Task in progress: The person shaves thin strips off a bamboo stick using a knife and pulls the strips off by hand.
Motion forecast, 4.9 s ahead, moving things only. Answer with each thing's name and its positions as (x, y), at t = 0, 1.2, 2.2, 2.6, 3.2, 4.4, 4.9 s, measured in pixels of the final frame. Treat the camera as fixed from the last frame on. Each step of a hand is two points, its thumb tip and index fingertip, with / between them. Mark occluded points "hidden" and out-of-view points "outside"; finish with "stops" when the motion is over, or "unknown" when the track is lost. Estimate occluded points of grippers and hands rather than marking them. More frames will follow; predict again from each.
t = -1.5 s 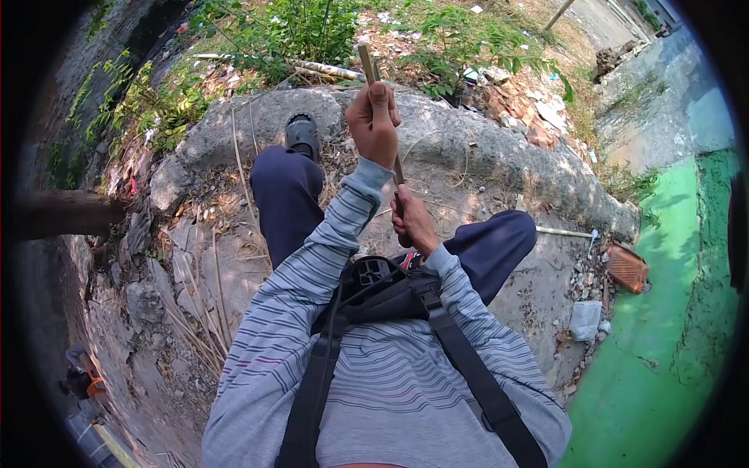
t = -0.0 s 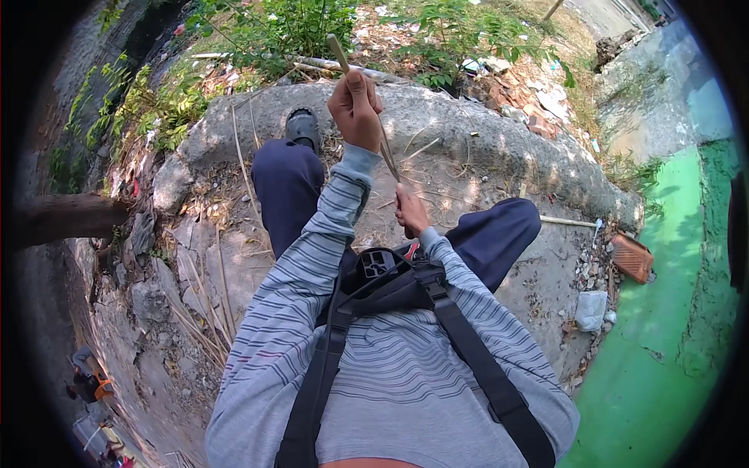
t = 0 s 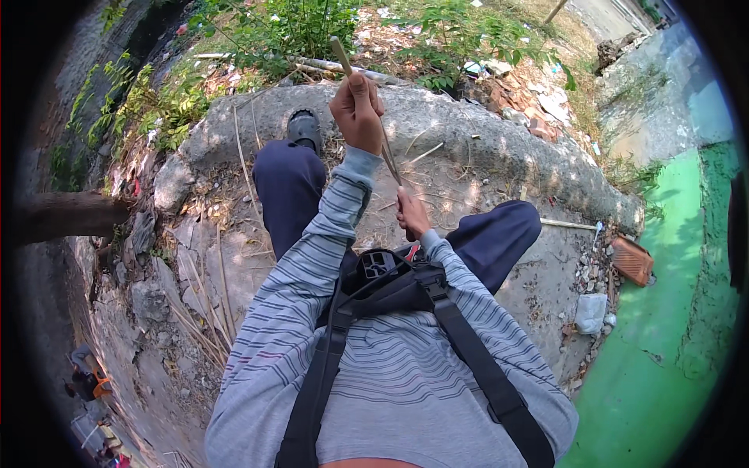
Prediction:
thin bamboo stick: (373, 119) (373, 118) (389, 113) (375, 113) (368, 122) (372, 58) (372, 66)
long knife with dark handle: (396, 175) (400, 179) (402, 179) (395, 181) (405, 197) (409, 121) (411, 136)
left hand: (356, 74)/(369, 95) (361, 75)/(368, 63) (393, 129)/(397, 124) (385, 128)/(387, 124) (374, 127)/(378, 123) (380, 72)/(388, 62) (381, 73)/(386, 67)
right hand: (398, 186)/(399, 206) (396, 209)/(401, 214) (393, 208)/(397, 213) (389, 209)/(393, 214) (400, 219)/(404, 225) (401, 149)/(405, 154) (404, 163)/(406, 168)

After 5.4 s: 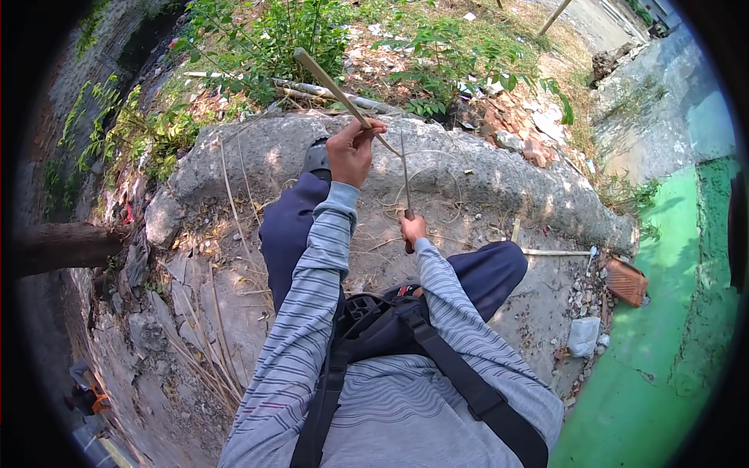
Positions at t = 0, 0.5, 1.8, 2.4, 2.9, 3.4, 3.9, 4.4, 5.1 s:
thin bamboo stick: (362, 121) (366, 115) (347, 122) (354, 117) (341, 124) (313, 121) (236, 119) (261, 139) (251, 145)
long knife with dark handle: (406, 191) (406, 174) (395, 189) (407, 205) (420, 208) (434, 216) (436, 218) (450, 206) (443, 199)
left hand: (374, 131)/(379, 126) (379, 127)/(384, 119) (360, 130)/(364, 123) (365, 123)/(369, 119) (353, 131)/(358, 126) (332, 124)/(335, 119) (242, 115)/(245, 104) (266, 137)/(268, 118) (261, 146)/(263, 125)
right hand: (399, 219)/(402, 222) (398, 198)/(398, 206) (391, 216)/(395, 220) (397, 221)/(397, 225) (406, 219)/(409, 228) (429, 237)/(439, 239) (431, 240)/(441, 242) (443, 223)/(453, 228) (444, 217)/(458, 218)

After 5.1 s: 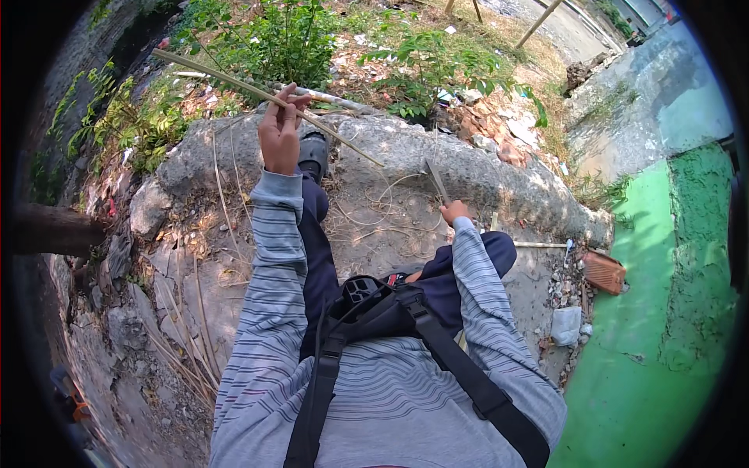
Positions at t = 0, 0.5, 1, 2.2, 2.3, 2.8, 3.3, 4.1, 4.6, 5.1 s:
thin bamboo stick: (281, 103) (302, 95) (301, 99) (392, 103) (391, 102) (397, 111) (400, 118) (407, 110) (409, 114) (392, 114)
long knife with dark handle: (440, 188) (429, 226) (449, 210) (452, 92) (455, 81) (429, 73) (431, 87) (404, 121) (403, 126) (393, 128)
left hand: (291, 105)/(295, 86) (306, 94)/(310, 80) (301, 95)/(301, 79) (390, 116)/(393, 92) (391, 118)/(392, 94) (381, 118)/(371, 84) (387, 71)/(391, 51) (389, 78)/(389, 64) (392, 85)/(394, 72) (372, 91)/(369, 80)
right hand: (440, 205)/(452, 208) (428, 238)/(444, 238) (448, 216)/(451, 227) (413, 130)/(415, 127) (414, 116)/(417, 111) (396, 118)/(400, 117) (399, 123)/(403, 122) (415, 168)/(398, 195) (394, 180)/(395, 195) (378, 183)/(382, 192)

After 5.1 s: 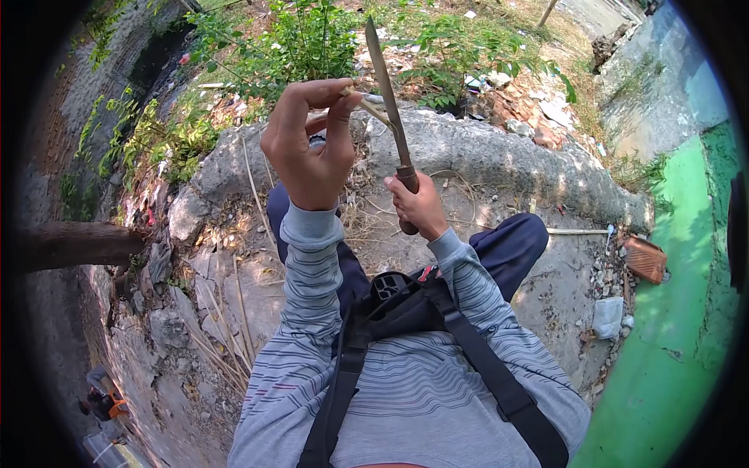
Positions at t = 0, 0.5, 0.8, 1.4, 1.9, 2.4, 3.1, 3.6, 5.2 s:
thin bamboo stick: (374, 112) (370, 119) (375, 123) (358, 130) (351, 163) (348, 208) (370, 219) (372, 227) (373, 224)
long knife with dark handle: (396, 124) (397, 129) (401, 140) (400, 141) (395, 155) (391, 173) (393, 171) (396, 174) (408, 180)
left hand: (351, 93)/(344, 84) (343, 105)/(334, 98) (352, 108)/(346, 98) (331, 115)/(324, 108) (374, 184)/(346, 145) (369, 184)/(357, 185) (384, 204)/(376, 200) (386, 214)/(379, 208) (385, 215)/(377, 207)
right hand: (389, 180)/(394, 189) (395, 182)/(400, 189) (400, 186)/(402, 190) (400, 179)/(405, 186) (403, 191)/(408, 193) (401, 203)/(408, 201) (406, 212)/(413, 212) (408, 214)/(416, 217) (419, 216)/(424, 219)

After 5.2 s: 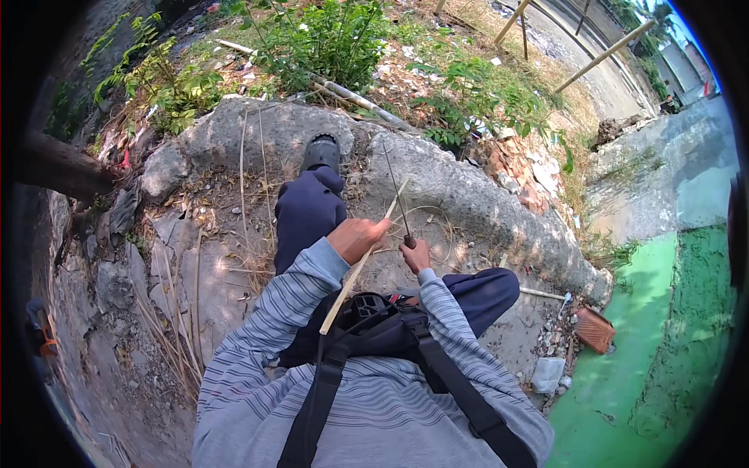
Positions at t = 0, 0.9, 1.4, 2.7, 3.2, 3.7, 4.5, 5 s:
thin bamboo stick: (370, 248) (365, 256) (363, 235) (373, 241) (372, 237) (364, 240) (361, 239) (357, 232)
left hand: (384, 242)/(378, 232) (384, 239)/(379, 229) (381, 212)/(371, 212) (384, 222)/(376, 219) (384, 224)/(377, 218) (376, 227)/(371, 221) (376, 212)/(368, 216) (373, 205)/(366, 211)
right hand: (401, 245)/(405, 249) (400, 238)/(402, 243) (390, 248)/(393, 254) (397, 237)/(400, 243) (401, 240)/(404, 246) (402, 241)/(406, 247) (390, 249)/(394, 254) (385, 238)/(387, 245)

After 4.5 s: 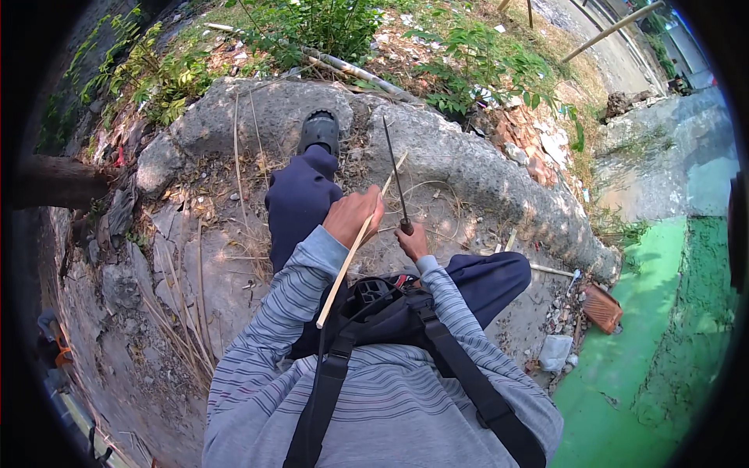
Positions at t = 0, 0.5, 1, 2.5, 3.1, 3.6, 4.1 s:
thin bamboo stick: (364, 228) (360, 221) (363, 218) (361, 210) (362, 210) (373, 120) (367, 99)
long knife with dark handle: (398, 185) (397, 179) (397, 180) (406, 161) (409, 179) (407, 177) (402, 158)
left hand: (380, 199)/(371, 202) (376, 190)/(368, 197) (380, 187)/(372, 194) (376, 177)/(370, 191) (377, 180)/(370, 193) (393, 92)/(401, 110) (373, 67)/(385, 83)
right hand: (396, 229)/(401, 235) (391, 218)/(394, 225) (398, 218)/(403, 222) (399, 192)/(402, 198) (401, 203)/(404, 209) (399, 183)/(398, 193) (398, 194)/(403, 199)

